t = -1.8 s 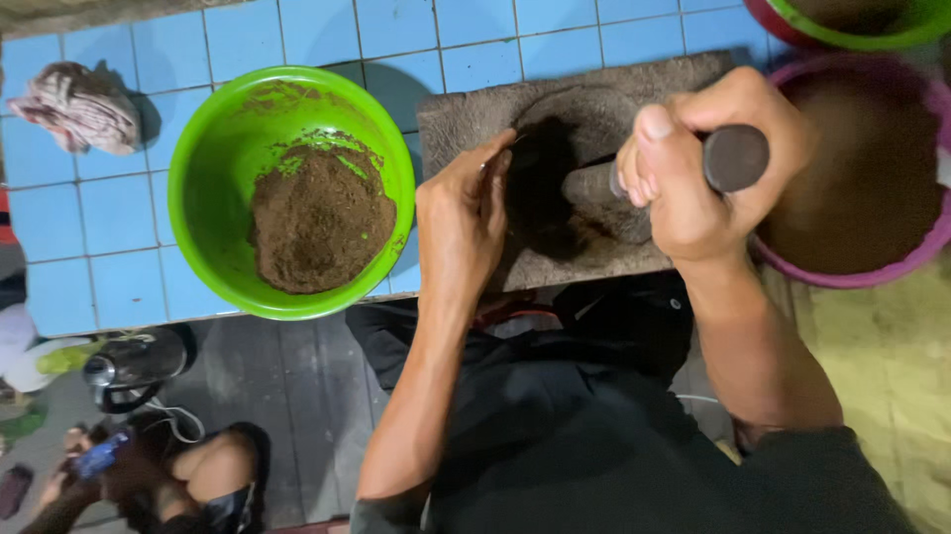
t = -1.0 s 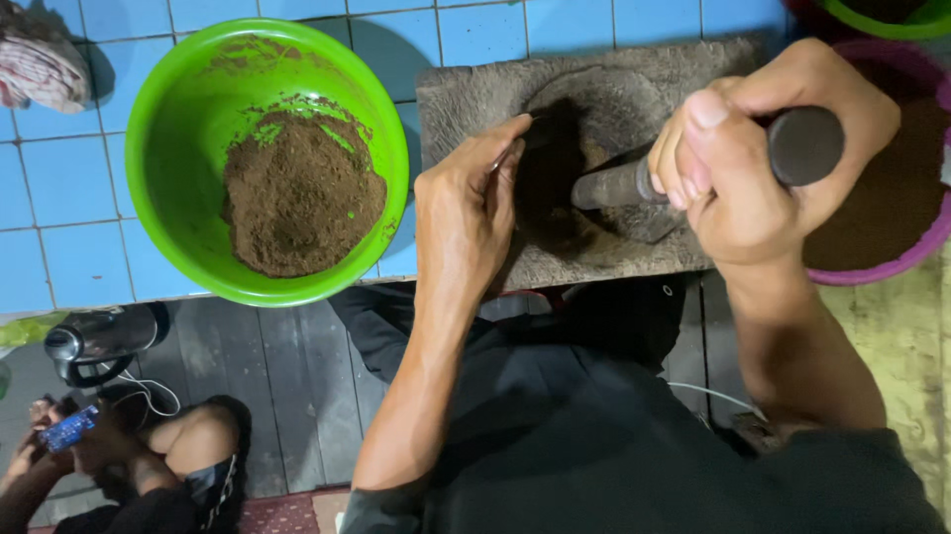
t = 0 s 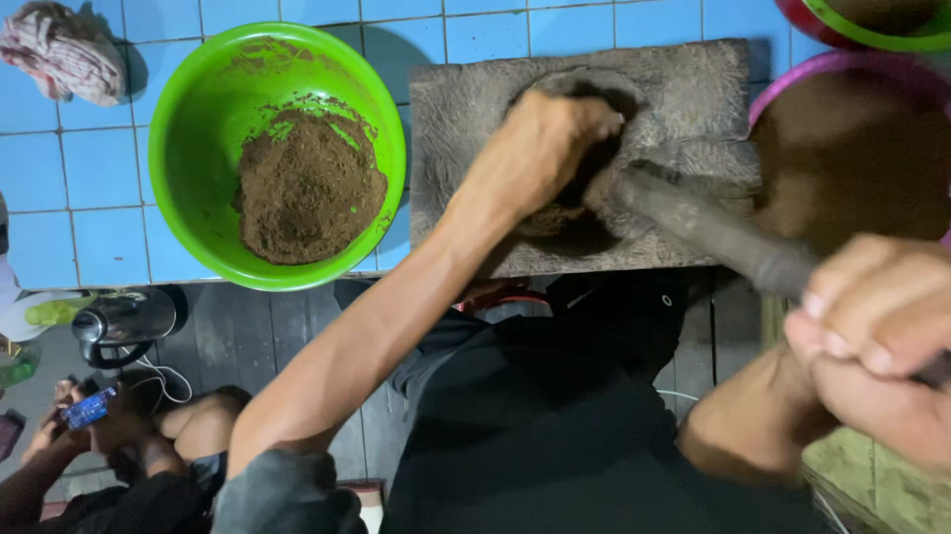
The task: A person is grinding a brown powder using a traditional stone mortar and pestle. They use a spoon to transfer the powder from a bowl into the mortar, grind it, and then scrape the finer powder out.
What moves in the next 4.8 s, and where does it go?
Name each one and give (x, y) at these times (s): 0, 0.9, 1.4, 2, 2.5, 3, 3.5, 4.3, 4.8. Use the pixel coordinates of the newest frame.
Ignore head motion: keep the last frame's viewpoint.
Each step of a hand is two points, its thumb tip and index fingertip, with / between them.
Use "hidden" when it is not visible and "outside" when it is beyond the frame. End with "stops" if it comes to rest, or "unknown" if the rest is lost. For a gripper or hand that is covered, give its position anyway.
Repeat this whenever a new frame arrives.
long dark pestle: (776, 267) (783, 278) (626, 159) (624, 139) (637, 172) (627, 140) (627, 114) (599, 150) (623, 170)
small metal spoon: (611, 122) (572, 157) (492, 138) (487, 147) (492, 137) (489, 137) (491, 149) (490, 161) (499, 145)
left hand: (608, 122)/(608, 140) (555, 152)/(571, 147) (491, 142)/(515, 111) (483, 147)/(506, 117) (489, 142)/(515, 106) (499, 135)/(522, 110) (496, 144)/(517, 118) (490, 156)/(511, 123) (493, 157)/(510, 119)
right hand: (797, 342)/(874, 364) (778, 319)/(878, 385) (657, 87)/(675, 118) (704, 65)/(708, 86) (715, 99)/(704, 199) (633, 43)/(652, 78) (626, 23)/(643, 64) (593, 113)/(616, 134) (661, 102)/(672, 148)

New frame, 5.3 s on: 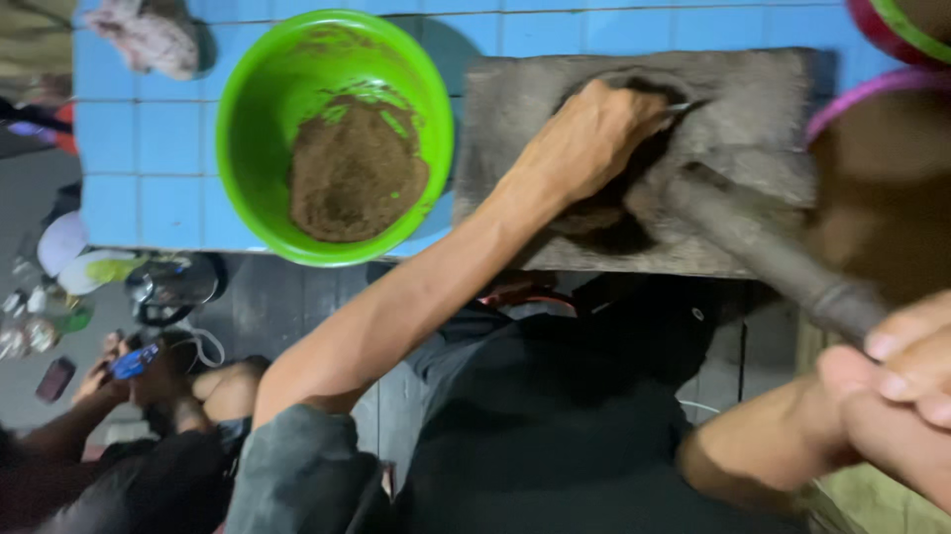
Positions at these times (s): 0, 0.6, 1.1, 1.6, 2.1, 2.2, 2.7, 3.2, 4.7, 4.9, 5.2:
long dark pestle: (832, 297) (839, 302) (819, 287) (812, 263) (779, 209) (781, 206) (755, 169) (747, 165) hidden (852, 322) (856, 319)
small metal spoon: (672, 108) (624, 132) (612, 192) (604, 143) (574, 145) (572, 140) hidden hidden (643, 212) (674, 170) (646, 171)
left hand: (662, 125)/(638, 139) (598, 128)/(625, 127) (577, 197)/(617, 183) (591, 152)/(618, 138) (582, 138)/(607, 124) (584, 137)/(609, 124) (589, 143)/(618, 123) (586, 152)/(617, 132) (624, 215)/(644, 205) (646, 170)/(657, 178) (605, 165)/(619, 171)
right hand: (844, 340)/(874, 392) outside outside outside/(885, 333) (783, 167)/(785, 238) (767, 181)/(773, 235) (738, 118)/(748, 178) (714, 103)/(733, 163) unknown

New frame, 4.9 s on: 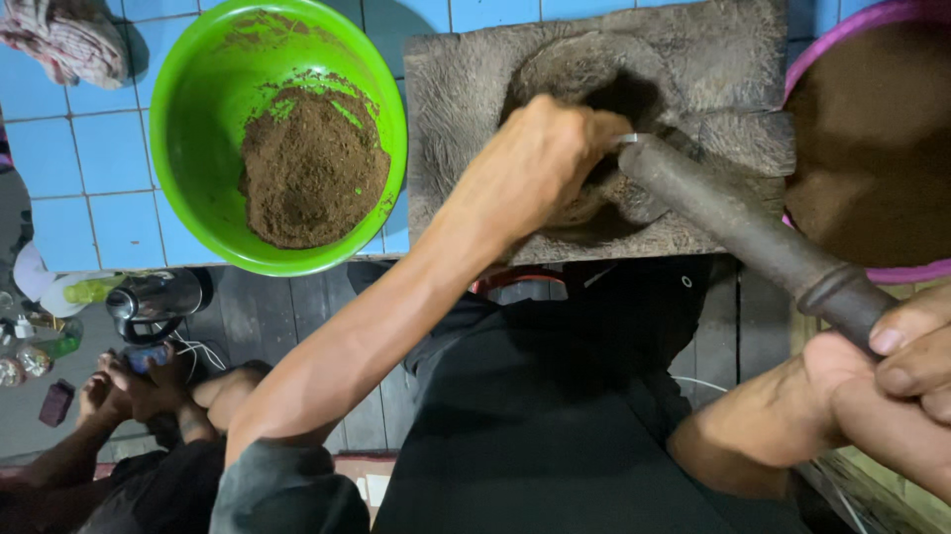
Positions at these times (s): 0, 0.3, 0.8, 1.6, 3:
small metal spoon: (623, 139) (594, 143) (594, 87) (568, 114) (598, 184)
left hand: (593, 142)/(606, 150) (549, 140)/(566, 146) (595, 96)/(592, 106) (563, 108)/(558, 94) (567, 188)/(575, 197)
right hand: (828, 331)/(844, 372) (914, 341)/(906, 415) (916, 329)/(916, 395) outside/(921, 407) outside/(900, 406)

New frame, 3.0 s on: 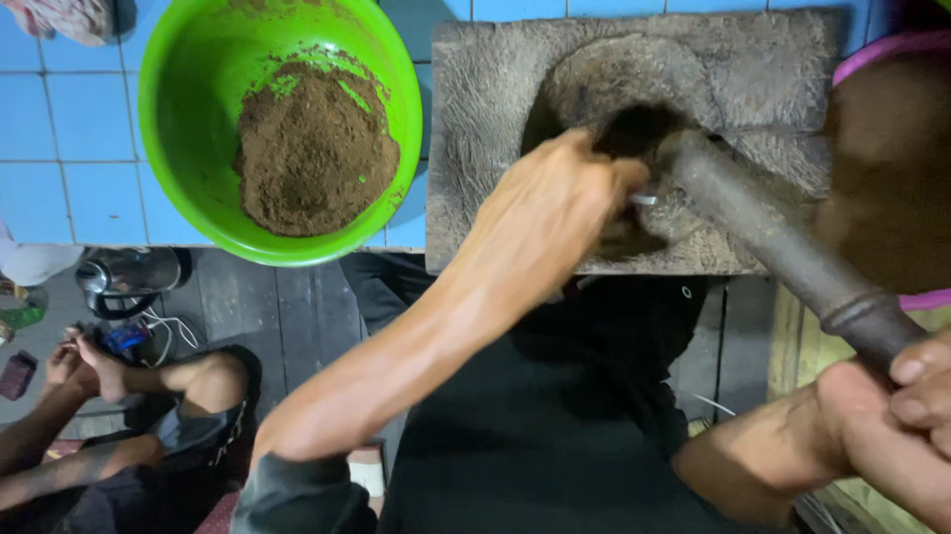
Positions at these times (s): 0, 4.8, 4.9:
small metal spoon: (639, 199) (620, 168) (619, 167)
left hand: (605, 200)/(613, 210) (589, 164)/(613, 172) (583, 154)/(621, 147)

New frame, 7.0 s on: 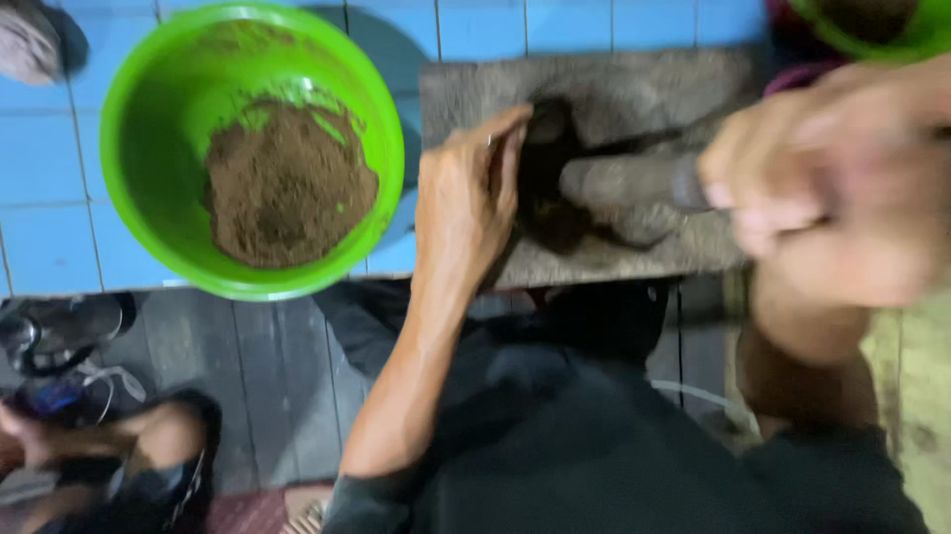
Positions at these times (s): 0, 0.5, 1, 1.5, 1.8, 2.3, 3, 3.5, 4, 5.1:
long dark pestle: (706, 179) (728, 163) (675, 180) (697, 181) (677, 166) (714, 159) (720, 176) (763, 196) (728, 201) (738, 169)
small metal spoon: (502, 136) (505, 123) (511, 132) (504, 126) (503, 132) (500, 122) (506, 120) (511, 141) (508, 123) (498, 117)
right hand: (875, 128)/(789, 162) (753, 148)/(784, 161) (704, 104)/(689, 172) (895, 165)/(731, 210) (727, 77)/(719, 109) (818, 105)/(801, 124) (726, 172)/(810, 149) (765, 196)/(853, 220) (758, 160)/(766, 186) (819, 145)/(782, 198)

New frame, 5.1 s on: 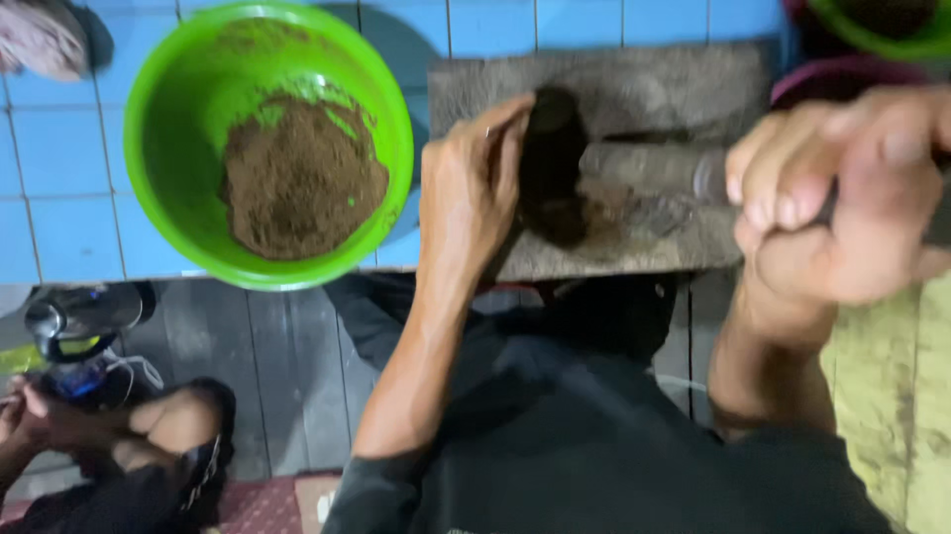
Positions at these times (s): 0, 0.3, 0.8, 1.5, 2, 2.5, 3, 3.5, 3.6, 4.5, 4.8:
long dark pestle: (731, 175) (710, 186) (707, 168) (740, 229) (698, 189) (701, 177) (717, 172) (696, 155) (686, 158) (751, 190) (722, 172)
small metal spoon: (505, 123) (504, 139) (508, 125) (512, 136) (513, 132) (525, 135) (519, 138) (514, 125) (514, 125) (509, 139) (510, 127)
left hand: (519, 129)/(534, 106) (516, 133)/(533, 112) (518, 135)/(533, 111) (503, 144)/(526, 117) (514, 140)/(532, 116) (524, 141)/(539, 117) (519, 139)/(536, 114) stops
right hand: (806, 153)/(773, 203) (803, 124)/(756, 180) (801, 118)/(763, 130) (929, 225)/(792, 230) (821, 134)/(765, 127) (735, 101)/(709, 127) (717, 92)/(694, 131) (797, 80)/(752, 103) (751, 85)/(732, 120) (769, 210)/(831, 206) (819, 127)/(847, 103)

